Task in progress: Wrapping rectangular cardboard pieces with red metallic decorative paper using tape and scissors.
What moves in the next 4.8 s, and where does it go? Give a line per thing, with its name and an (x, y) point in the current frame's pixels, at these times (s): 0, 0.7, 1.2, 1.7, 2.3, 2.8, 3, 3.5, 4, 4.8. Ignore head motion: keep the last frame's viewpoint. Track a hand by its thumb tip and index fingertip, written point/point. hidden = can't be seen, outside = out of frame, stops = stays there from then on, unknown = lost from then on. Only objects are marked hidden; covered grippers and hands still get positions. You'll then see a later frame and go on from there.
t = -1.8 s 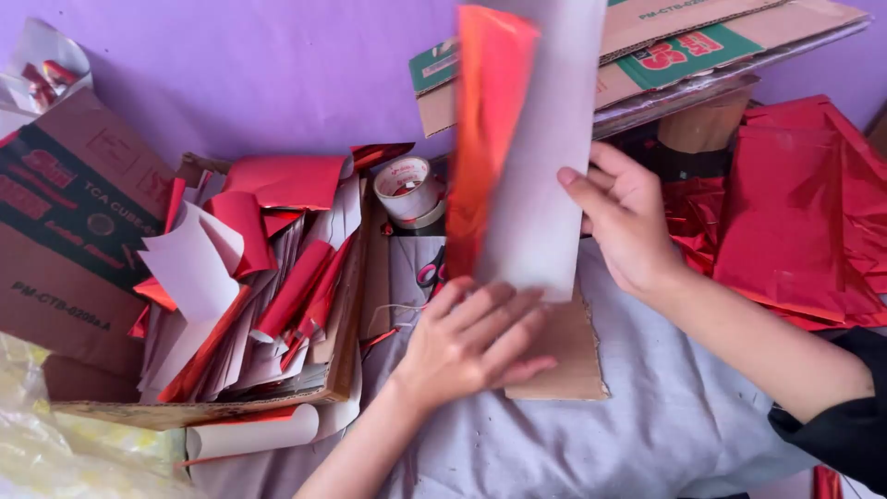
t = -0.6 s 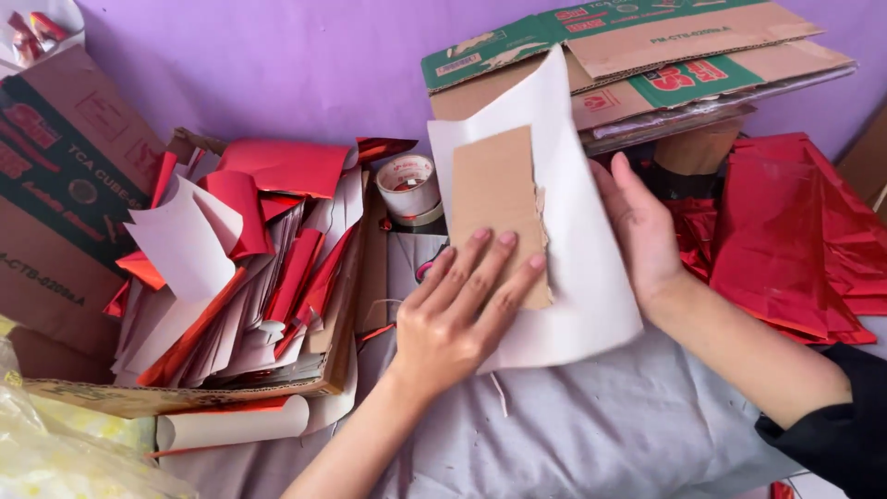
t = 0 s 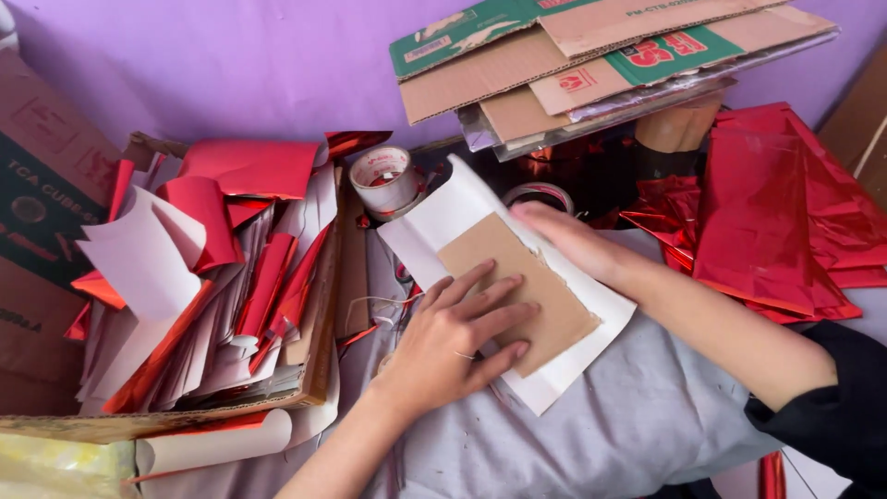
red metallic paper sheet with white back: (502, 281) (521, 294) (516, 305) (517, 326) (511, 330) (516, 340) (523, 332) (549, 323) (556, 321) (546, 320)
small rectangular cardboard piece: (518, 294) (528, 312) (528, 326) (525, 340) (518, 343) (521, 352) (530, 348) (558, 339) (529, 312) (544, 338)
left hand: (522, 348)/(533, 307) (530, 350)/(515, 304) (538, 372)/(532, 314) (539, 386)/(485, 297) (494, 341)/(448, 296) (471, 333)/(467, 311) (497, 376)/(508, 323) (569, 410)/(531, 308) (521, 394)/(502, 287) (550, 402)/(530, 311)
right hand: (529, 217)/(507, 218) (546, 247)/(541, 226) (572, 283)/(560, 295) (565, 375)/(512, 279) (549, 382)/(504, 288) (540, 356)/(512, 303) (580, 295)/(541, 270) (606, 322)/(550, 301) (610, 324)/(580, 302) (659, 414)/(595, 313)

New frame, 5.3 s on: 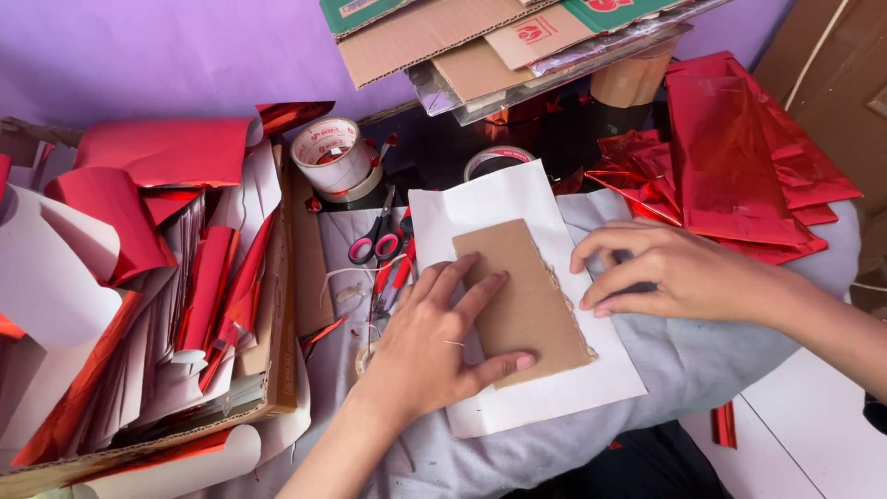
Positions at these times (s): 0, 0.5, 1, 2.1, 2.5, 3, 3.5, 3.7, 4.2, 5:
red metallic paper sheet with white back: (524, 298) (526, 297) (504, 305) (507, 330) (500, 325) (499, 332) (500, 326) stops
small rectangular cardboard piece: (523, 302) (518, 299) (506, 303) (512, 328) (508, 327) (507, 345) (509, 360) (507, 357) (513, 336) (512, 335)
left hand: (531, 362)/(498, 275) (527, 361)/(495, 276) (516, 361)/(492, 276) (513, 400)/(543, 346) (535, 400)/(527, 322) (510, 382)/(507, 281) (517, 412)/(511, 303) (516, 407)/(507, 305) (524, 378)/(504, 276) (528, 380)/(494, 291)
right hand: (603, 314)/(591, 312) (595, 272)/(574, 249) (551, 328)/(513, 248) (566, 326)/(534, 254) (556, 372)/(541, 242) (562, 402)/(541, 245) (557, 396)/(539, 246) (554, 392)/(541, 255) (547, 389)/(537, 253) (554, 364)/(521, 288)

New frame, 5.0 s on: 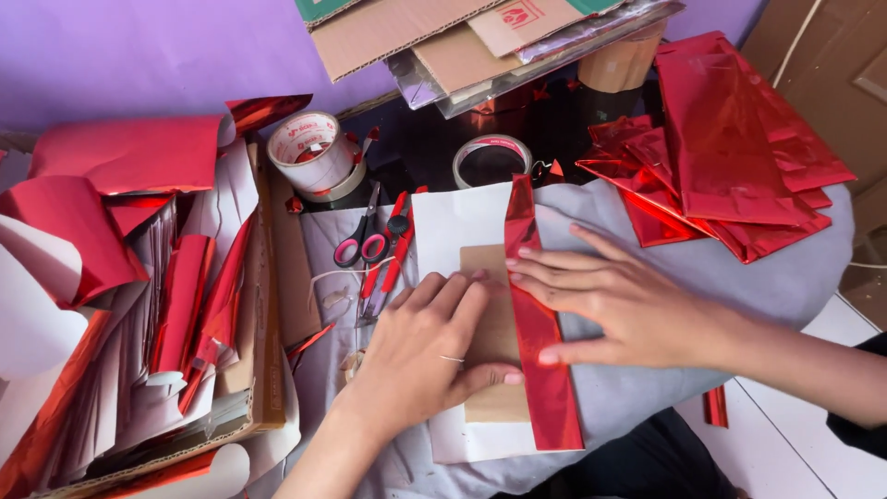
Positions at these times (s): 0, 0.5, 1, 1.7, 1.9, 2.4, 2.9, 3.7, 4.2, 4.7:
red metallic paper sheet with white back: (493, 316) (495, 319) (498, 315) (501, 317) (507, 315) (508, 314) (507, 316) (506, 316) (510, 316) (508, 306)
left hand: (524, 379)/(486, 287) (415, 283)/(383, 310) (435, 319)/(416, 336) (452, 314)/(445, 313) (469, 314)/(464, 312) (480, 339)/(499, 259) (499, 334)/(481, 254) (501, 323)/(475, 255) (504, 318)/(480, 250) (503, 314)/(481, 247)
right hand: (550, 359)/(515, 282) (539, 383)/(490, 303) (553, 373)/(497, 344) (549, 373)/(493, 352) (552, 376)/(496, 344) (540, 378)/(515, 292) (525, 395)/(514, 249) (514, 431)/(498, 254) (555, 370)/(507, 240) (549, 386)/(531, 308)

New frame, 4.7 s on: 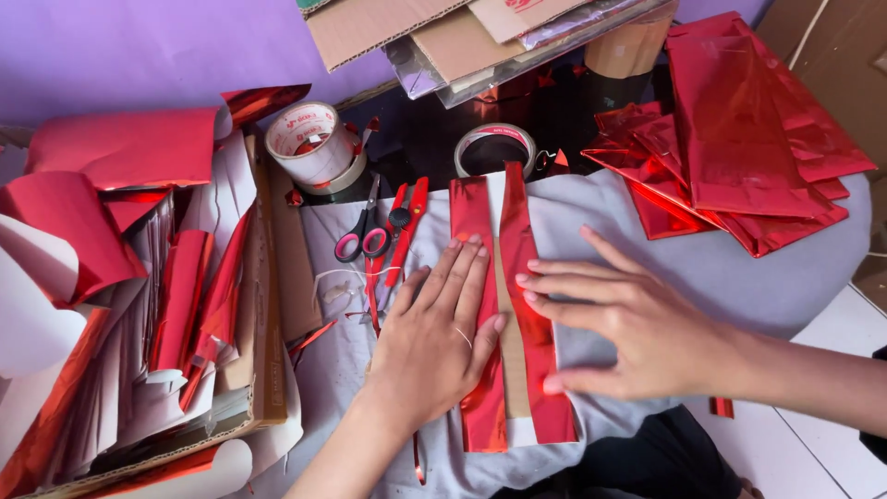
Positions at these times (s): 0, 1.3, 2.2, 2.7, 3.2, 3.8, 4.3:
red metallic paper sheet with white back: (507, 308) (533, 311) (540, 304) (536, 304) (521, 310) stops
small rectangular cardboard piece: (510, 326) (536, 324) (534, 319) (537, 321) (522, 323) (532, 325) (532, 327)
left hand: (501, 316)/(479, 247) (405, 314)/(408, 296) (511, 360)/(493, 279) (512, 361)/(492, 282) (511, 363)/(496, 282) (505, 363)/(482, 283) (506, 364)/(482, 283)
right hand: (549, 389)/(530, 309) (621, 333)/(602, 277) (565, 383)/(533, 315) (597, 317)/(615, 292) (566, 359)/(533, 253) (612, 346)/(587, 324) (607, 345)/(589, 313)

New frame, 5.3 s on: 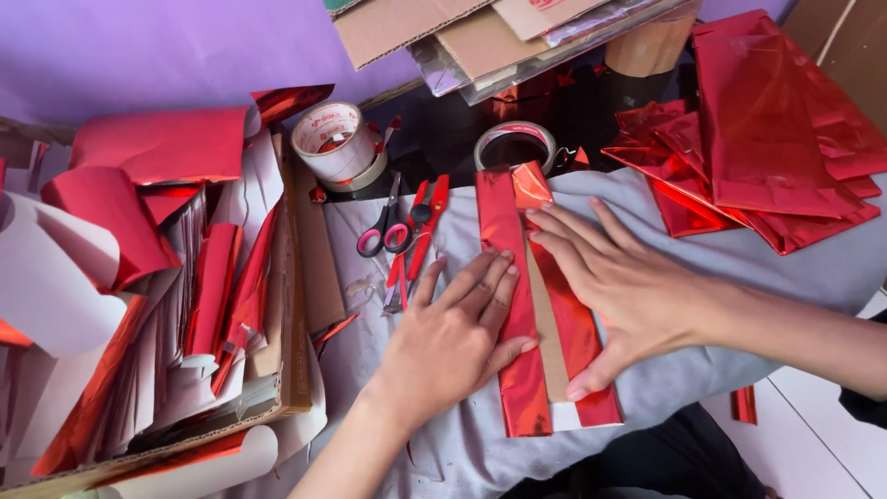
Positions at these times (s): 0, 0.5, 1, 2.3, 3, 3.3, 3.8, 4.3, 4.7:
small rectangular cardboard piece: (543, 313) (544, 310) (544, 309) (546, 313) (555, 295) (549, 293) (528, 295) stops
left hand: (534, 342)/(507, 263) (542, 337)/(572, 300) (537, 336)/(554, 307) (542, 336)/(562, 298) (550, 346)/(549, 285) (548, 342)/(549, 281) (476, 282)/(465, 223) (497, 323)/(491, 294) (502, 331)/(499, 282)
right hand: (572, 395)/(544, 238) (570, 398)/(544, 236) (594, 355)/(565, 299) (584, 347)/(553, 281) (632, 311)/(603, 294) (613, 315)/(580, 236) (580, 342)/(564, 286) (574, 343)/(552, 265) (565, 345)/(556, 286)

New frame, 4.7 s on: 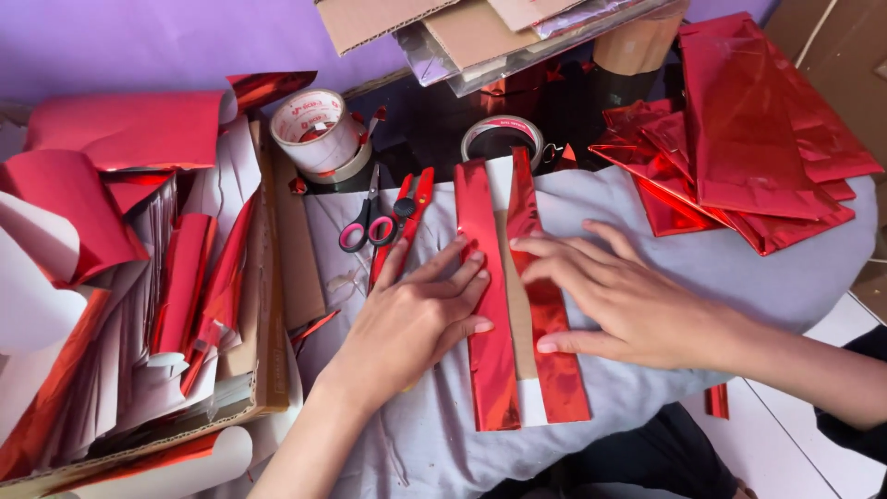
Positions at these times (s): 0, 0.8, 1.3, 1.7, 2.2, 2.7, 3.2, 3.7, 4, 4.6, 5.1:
red metallic paper sheet with white back: (516, 291) (514, 295) (514, 297) (515, 298) (515, 293) (517, 299) (517, 314) (518, 320) (523, 318) (517, 309) (520, 301)
left hand: (483, 331)/(480, 280) (488, 326)/(482, 282) (487, 336)/(526, 297) (487, 334)/(523, 299) (522, 362)/(526, 292) (531, 379)/(529, 297) (534, 400)/(532, 313) (537, 399)/(532, 313) (542, 398)/(537, 313) (543, 369)/(524, 282) (357, 263)/(350, 263)
right hand: (546, 344)/(538, 285) (540, 346)/(513, 259) (537, 356)/(509, 241) (560, 365)/(515, 250) (558, 398)/(523, 247) (533, 240)/(518, 214) (540, 266)/(502, 183) (528, 251)/(467, 225) (504, 222)/(456, 178) (505, 261)/(496, 256) (514, 221)/(508, 229)

